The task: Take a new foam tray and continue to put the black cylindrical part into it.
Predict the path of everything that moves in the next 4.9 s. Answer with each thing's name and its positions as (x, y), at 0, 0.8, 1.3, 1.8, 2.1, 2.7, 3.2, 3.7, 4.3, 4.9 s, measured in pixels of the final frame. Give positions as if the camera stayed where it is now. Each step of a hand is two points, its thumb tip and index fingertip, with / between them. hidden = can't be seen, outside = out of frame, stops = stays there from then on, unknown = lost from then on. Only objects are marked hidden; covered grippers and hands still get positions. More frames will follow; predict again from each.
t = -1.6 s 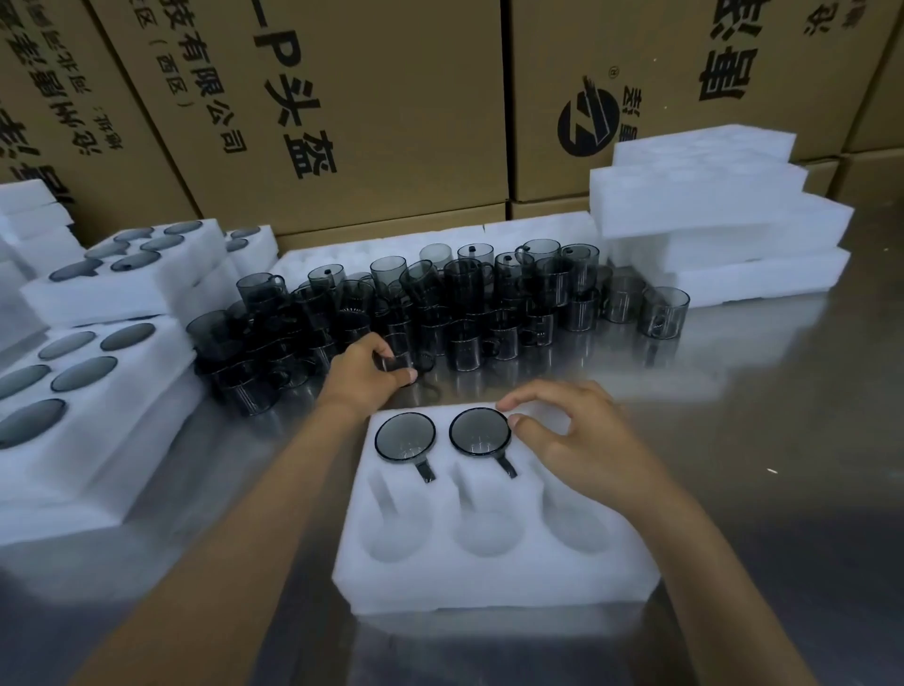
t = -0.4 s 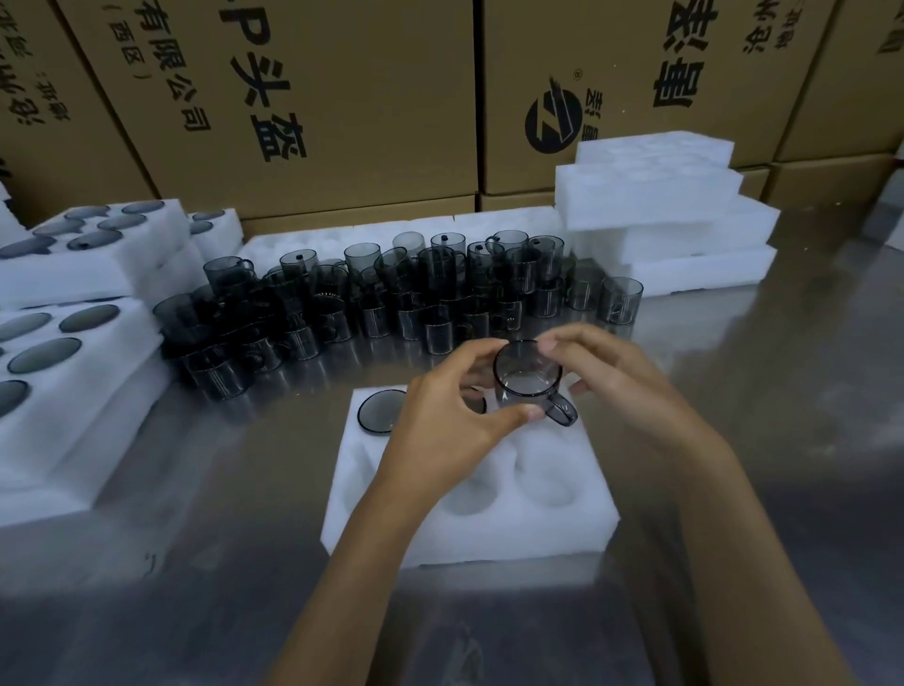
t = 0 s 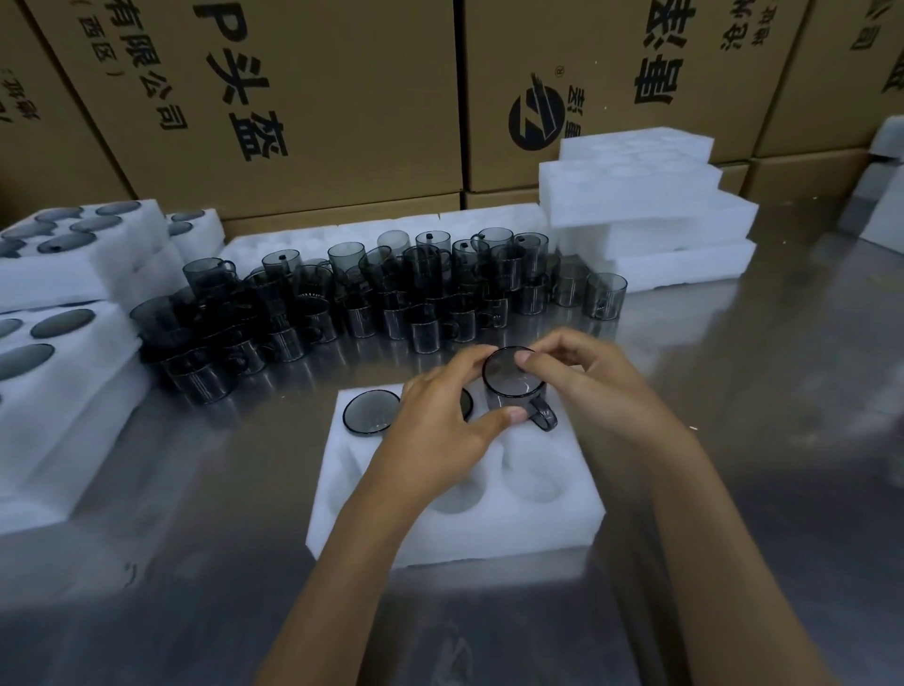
smoky black glass cup: (516, 380) (512, 399) (500, 400) stops
smoky black glass cup: (425, 331) (425, 331) (425, 331) (416, 339) (396, 318) (408, 357) (340, 469) (343, 492) (347, 497) (352, 504)
left hand: (523, 409)/(500, 348) (503, 397)/(495, 363) (448, 327)/(454, 327) (419, 342)/(413, 340) (430, 338)/(397, 300) (392, 395)/(382, 330) (328, 387)/(341, 378) (345, 433)/(345, 412) (346, 466)/(344, 404) (239, 401)/(224, 368)
right hand: (519, 358)/(525, 367) (503, 389)/(500, 379) (500, 358)/(494, 384) (521, 340)/(503, 380) (494, 339)/(482, 335) (390, 404)/(407, 321) (347, 490)/(329, 439) (357, 516)/(323, 447) (336, 546)/(330, 464) (344, 462)/(347, 402)

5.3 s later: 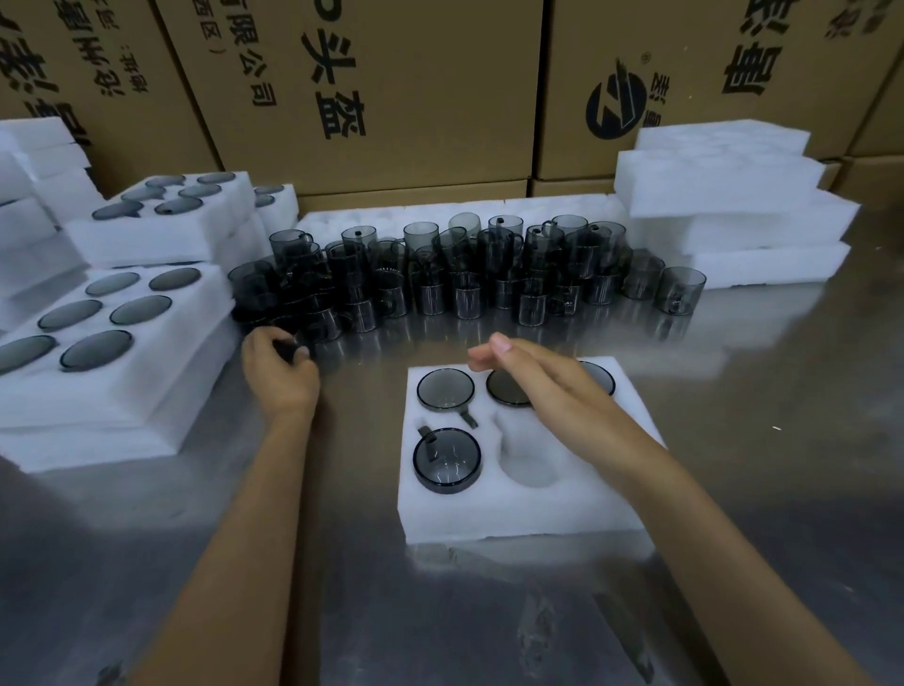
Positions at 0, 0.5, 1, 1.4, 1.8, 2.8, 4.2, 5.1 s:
smoky black glass cup: (287, 344) (419, 305) (525, 344) (525, 415) (533, 437) (540, 439) (533, 454) (539, 417)
left hand: (300, 356)/(291, 344) (467, 324)/(410, 278) (481, 313)/(487, 318) (491, 376)/(508, 363) (496, 398)/(508, 387) (506, 402)/(510, 398) (514, 444)/(481, 335) (495, 309)/(487, 279)
right hand: (497, 337)/(464, 353) (503, 374)/(481, 326) (500, 385)/(509, 327) (529, 458)/(509, 387) (542, 483)/(517, 414) (542, 468)/(518, 412) (536, 435)/(535, 350) (651, 329)/(619, 328)

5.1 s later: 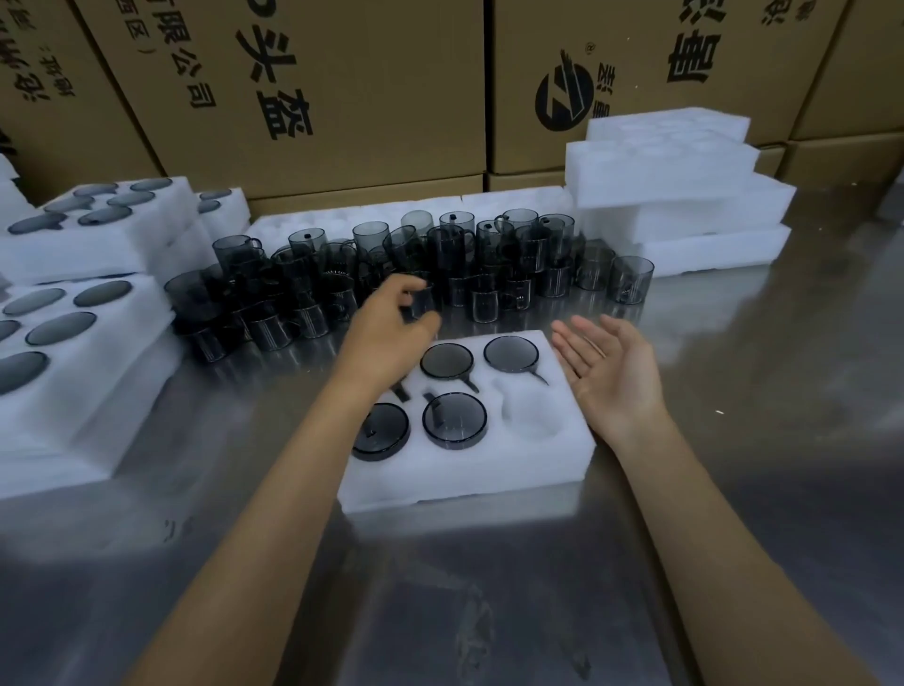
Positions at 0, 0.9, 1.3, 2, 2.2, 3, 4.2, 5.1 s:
smoky black glass cup: (483, 300) (492, 304) (463, 274) (499, 331) (495, 339) (526, 372) (533, 395) (535, 407)
left hand: (437, 309)/(429, 279) (492, 320)/(477, 299) (493, 292)/(456, 265) (500, 368)/(489, 307) (512, 368)/(481, 321) (545, 397)/(513, 328) (552, 430)/(529, 369) (513, 389)/(519, 378)
right hand: (595, 321)/(565, 321) (602, 319)/(572, 316) (578, 318)/(556, 320) (533, 330)/(518, 305) (511, 358)/(502, 303) (512, 366)/(516, 340) (518, 412)/(522, 370) (535, 383)/(519, 350)

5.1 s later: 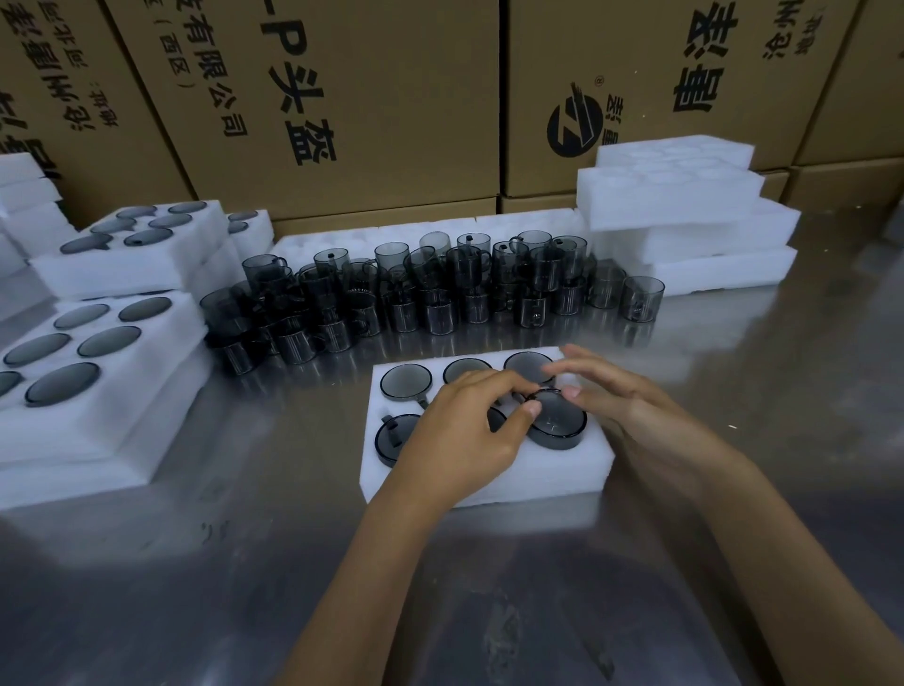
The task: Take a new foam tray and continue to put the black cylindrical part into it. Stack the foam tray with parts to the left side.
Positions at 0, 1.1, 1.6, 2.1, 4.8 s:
white foam tray: (483, 430) (481, 428) (481, 429) (484, 423) (118, 306)
left hand: (535, 401)/(540, 391) (541, 416)/(535, 361) (555, 419)/(534, 365) (531, 407)/(536, 375) unknown
right hand: (555, 396)/(540, 364) (552, 400)/(538, 362) (536, 396)/(539, 338) (548, 385)/(528, 391) (237, 279)/(235, 308)

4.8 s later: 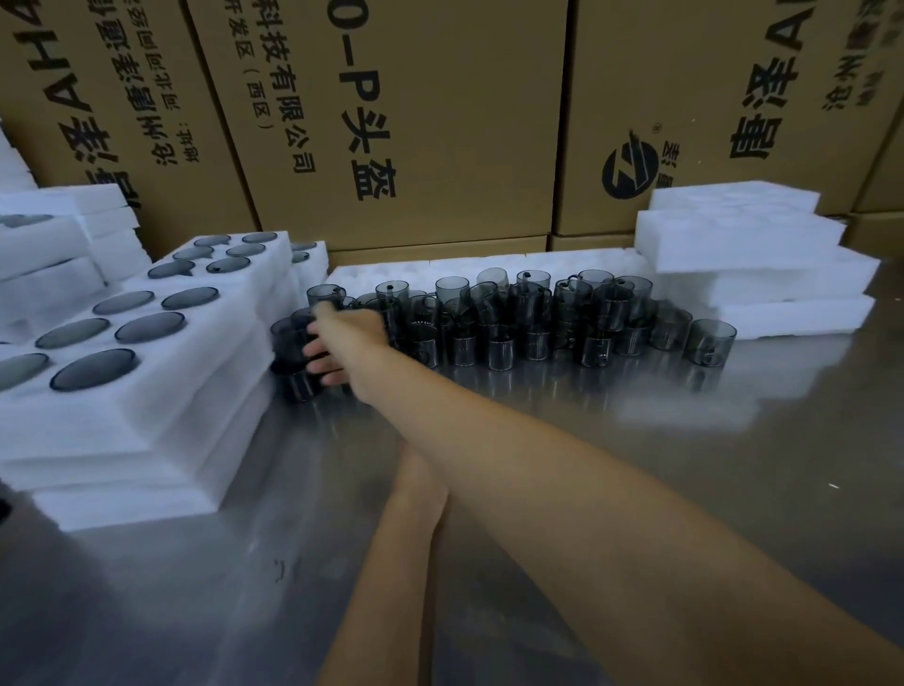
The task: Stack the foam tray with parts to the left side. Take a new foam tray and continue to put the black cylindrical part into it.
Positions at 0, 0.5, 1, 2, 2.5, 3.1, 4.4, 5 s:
white foam tray: (734, 238) (734, 238) (736, 237) (574, 473) (553, 466) (567, 460) (600, 482) (590, 487)
smoky black glass cup: hidden hidden hidden (641, 306) (641, 306) (617, 305) (562, 383) (521, 392)
right hand: (318, 309)/(310, 337) (678, 264)/(675, 262) (707, 270)/(702, 226) (547, 510)/(513, 473) (615, 336)/(644, 321) (588, 309)/(626, 302) (550, 427)/(540, 345) (569, 443)/(566, 425)

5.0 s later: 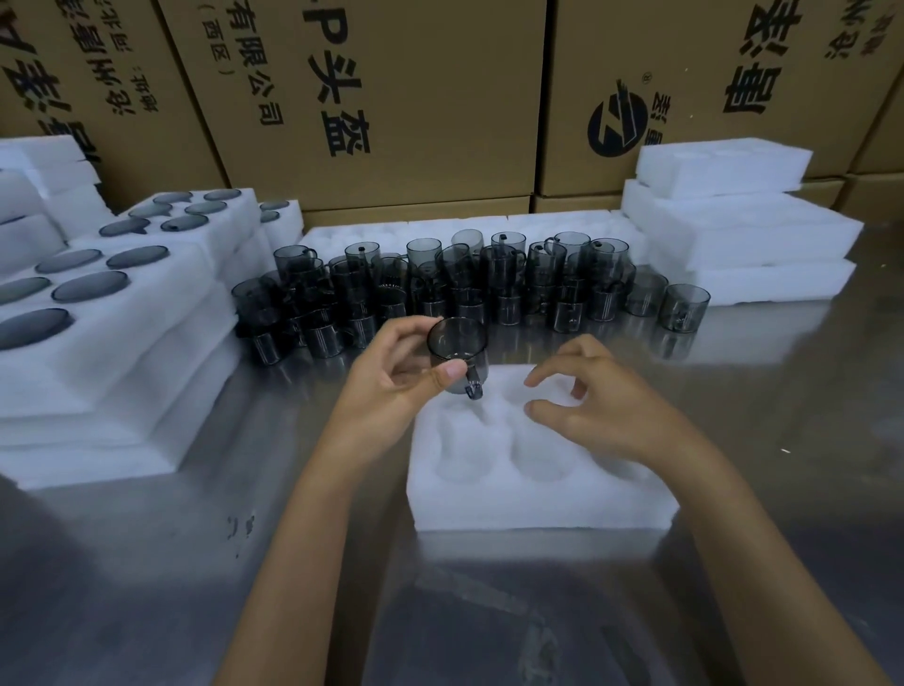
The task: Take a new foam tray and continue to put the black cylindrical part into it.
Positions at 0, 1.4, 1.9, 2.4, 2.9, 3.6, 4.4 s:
smoky black glass cup: (459, 354) (456, 396) stops
smoky black glass cup: (322, 337) (322, 337) (322, 337) (316, 347) (410, 304) (517, 371) (525, 391)
left hand: (461, 370)/(442, 332) (450, 396)/(441, 358) (338, 371)/(308, 338) (336, 363)/(323, 349) (427, 330)/(387, 283) (523, 397)/(508, 326) (512, 390)/(517, 357)
right hand: (524, 407)/(523, 388) (504, 409)/(461, 377) (522, 384)/(488, 351) (520, 383)/(490, 352) (521, 374)/(506, 324) (538, 353)/(530, 362) (538, 384)/(540, 365)

